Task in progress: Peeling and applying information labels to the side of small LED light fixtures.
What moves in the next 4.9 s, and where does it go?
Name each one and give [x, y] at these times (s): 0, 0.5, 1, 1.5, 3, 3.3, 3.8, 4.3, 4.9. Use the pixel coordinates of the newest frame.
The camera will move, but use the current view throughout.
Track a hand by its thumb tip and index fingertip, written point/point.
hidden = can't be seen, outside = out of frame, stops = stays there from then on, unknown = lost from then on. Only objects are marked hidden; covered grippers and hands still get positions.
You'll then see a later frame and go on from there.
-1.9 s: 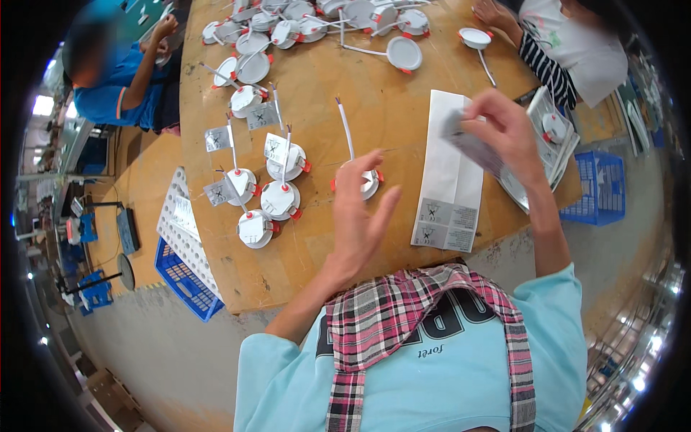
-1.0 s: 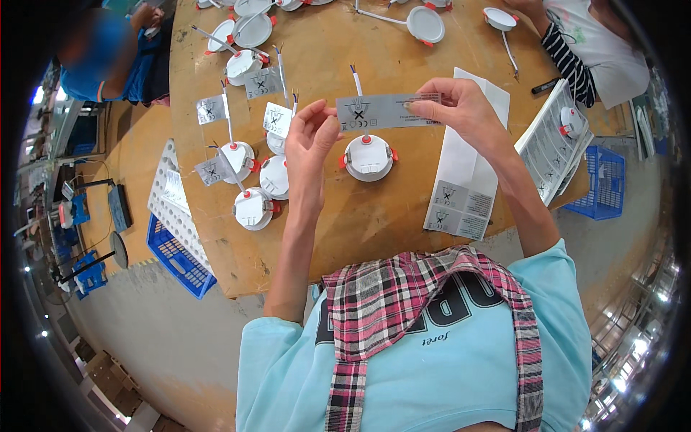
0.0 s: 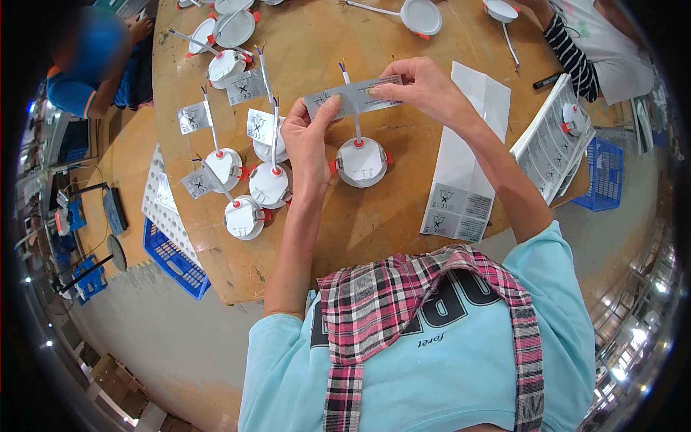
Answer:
silver information label: [353, 98] [352, 100] [355, 99] [359, 104] [387, 91] [394, 97] [387, 99] [393, 94] [397, 97]
white LED downlight with cable: [361, 162] [361, 162] [361, 162] [361, 162] [381, 156] [382, 157] [380, 159] [382, 155] [388, 156]
left hand: [332, 101]/[332, 97] [333, 102]/[333, 100] [334, 102]/[334, 99] [337, 103]/[339, 99] [390, 156]/[374, 134] [391, 161]/[376, 137] [395, 163]/[377, 141] [399, 159]/[379, 133] [402, 161]/[382, 140]
right hand: [375, 92]/[381, 93] [375, 92]/[382, 95] [376, 93]/[383, 95] [383, 99]/[391, 99] [393, 110]/[395, 88] [398, 93]/[405, 90] [397, 105]/[406, 97] [401, 99]/[413, 98] [402, 102]/[411, 97]

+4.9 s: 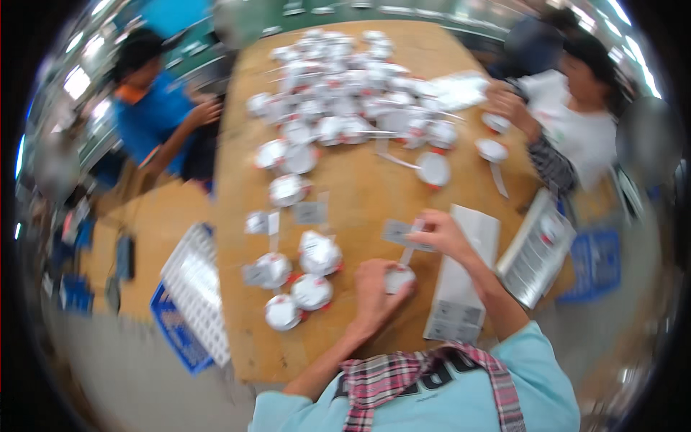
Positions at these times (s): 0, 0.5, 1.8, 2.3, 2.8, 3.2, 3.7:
silver information label: [407, 235] [397, 241] [403, 237] [403, 239] [404, 240] [388, 239] [391, 239]
left hand: [409, 283]/[395, 268] [394, 287]/[383, 272] [407, 283]/[392, 266] [408, 284]/[392, 267] [409, 285]/[394, 268] [399, 287]/[386, 270] [401, 286]/[389, 269]
right hand: [411, 239]/[417, 234] [400, 242]/[406, 240] [411, 239]/[414, 236] [410, 238]/[414, 234] [413, 238]/[416, 234] [397, 247]/[403, 235] [401, 245]/[405, 235]

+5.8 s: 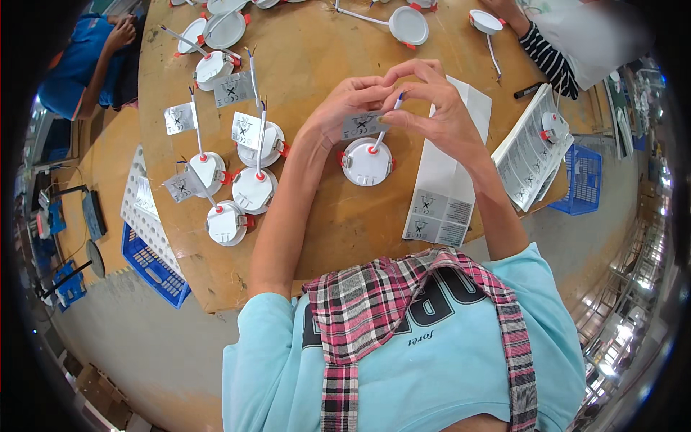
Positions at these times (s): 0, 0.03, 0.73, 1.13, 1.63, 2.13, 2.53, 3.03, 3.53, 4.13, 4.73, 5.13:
silver information label: [365, 125] [367, 122] [374, 97] [372, 92] [374, 92] [373, 91] [373, 93] [374, 92] [378, 92] [384, 91] [375, 88] [378, 91]
white LED downlight with cable: [367, 161] [368, 159] [367, 152] [367, 151] [368, 152] [368, 152] [366, 152] [366, 153] [369, 154] [371, 153] [369, 151] [376, 150]
left hand: [386, 91]/[393, 98] [384, 88]/[391, 95] [356, 83]/[365, 83] [352, 82]/[360, 81] [352, 83]/[359, 82] [353, 82]/[361, 80] [353, 81]/[363, 80] [356, 83]/[365, 83] [352, 79]/[365, 82] [366, 87]/[373, 90] [364, 83]/[367, 87] [362, 86]/[364, 94]
right hand: [386, 122]/[389, 113] [388, 119]/[390, 111] [396, 93]/[391, 90] [394, 88]/[389, 80] [395, 87]/[390, 80] [395, 88]/[392, 84] [394, 87]/[390, 84] [395, 87]/[393, 86] [397, 89]/[398, 89] [404, 86]/[402, 85] [400, 82]/[394, 84] [404, 81]/[396, 81]

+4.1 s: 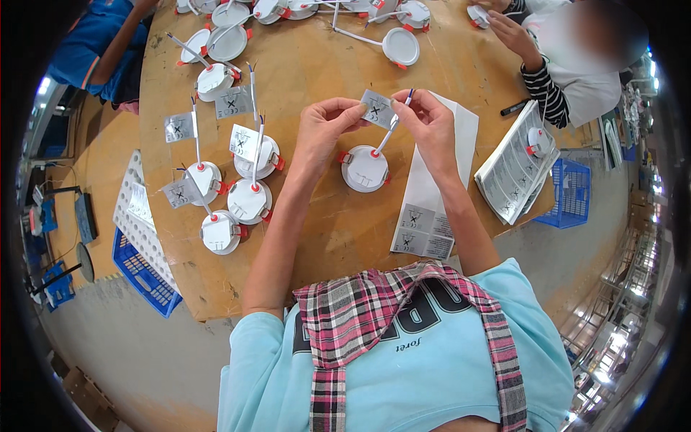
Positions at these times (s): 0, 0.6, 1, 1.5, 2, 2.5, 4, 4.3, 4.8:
silver information label: [378, 109] [370, 107] [372, 109] [374, 112] [373, 109] [374, 122] stops
right hand: [396, 105]/[395, 104] [393, 101]/[387, 103] [396, 100]/[389, 101] [393, 109]/[390, 114] [388, 107]/[388, 114] [384, 113]/[384, 121] [381, 125]/[378, 126] [381, 122]/[377, 118] [379, 124]/[378, 119]

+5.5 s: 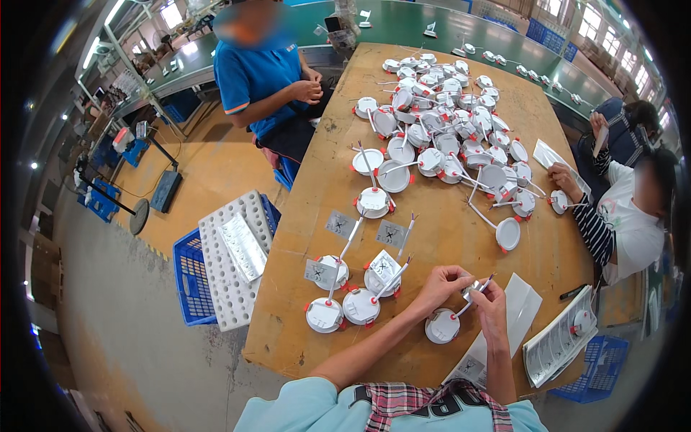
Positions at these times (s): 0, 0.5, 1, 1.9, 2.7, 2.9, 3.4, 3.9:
silver information label: [472, 291] [472, 291] [470, 290] [470, 292] [471, 293] [471, 298] [469, 281] [486, 278]
white LED downlight with cable: [442, 325] [443, 326] [441, 327] [442, 326] [440, 328] [441, 332] [449, 315] [456, 317]
right hand: [473, 292]/[474, 286] [473, 293]/[477, 285] [472, 293]/[480, 285] [467, 292]/[474, 287] [470, 293]/[480, 291] [471, 297]/[479, 294] [482, 282]/[481, 284] [503, 279]/[501, 281]

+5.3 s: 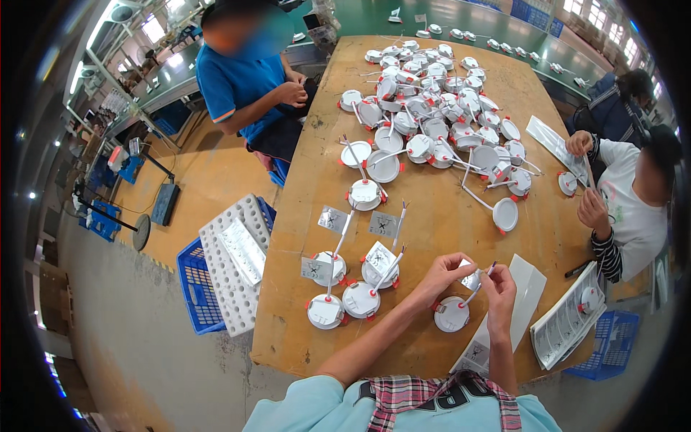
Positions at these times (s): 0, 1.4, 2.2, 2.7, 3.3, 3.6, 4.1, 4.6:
silver information label: [471, 275] [466, 274] [423, 289] [410, 283] [426, 265] [431, 268] [416, 241] hidden
white LED downlight with cable: [451, 313] [452, 318] [435, 308] [434, 309] [432, 298] [433, 291] [433, 279] [429, 272]
white LED downlight with cable: [325, 311] [325, 311] [331, 309] [311, 281] [311, 266] [315, 261] [349, 266] [372, 266]
white LED downlight with cable: [328, 268] [328, 268] [328, 268] [328, 268] [333, 272] [337, 262] [372, 267] [393, 264]
white LED downlight with cable: [361, 299] [361, 299] [361, 299] [361, 299] [361, 299] [361, 299] [361, 299] [395, 290]
left hand: [474, 266]/[476, 270] [481, 272]/[475, 249] [328, 288]/[325, 290] [324, 253]/[316, 250] [336, 247]/[331, 254] [333, 233]/[334, 246] [369, 243]/[368, 248] [389, 238]/[400, 231]
right hand: [485, 275]/[488, 274] [483, 273]/[480, 268] [432, 268]/[425, 272] [401, 261]/[399, 261] [412, 236]/[409, 249] [420, 236]/[410, 244] [429, 213]/[416, 213] [423, 248]/[425, 229]

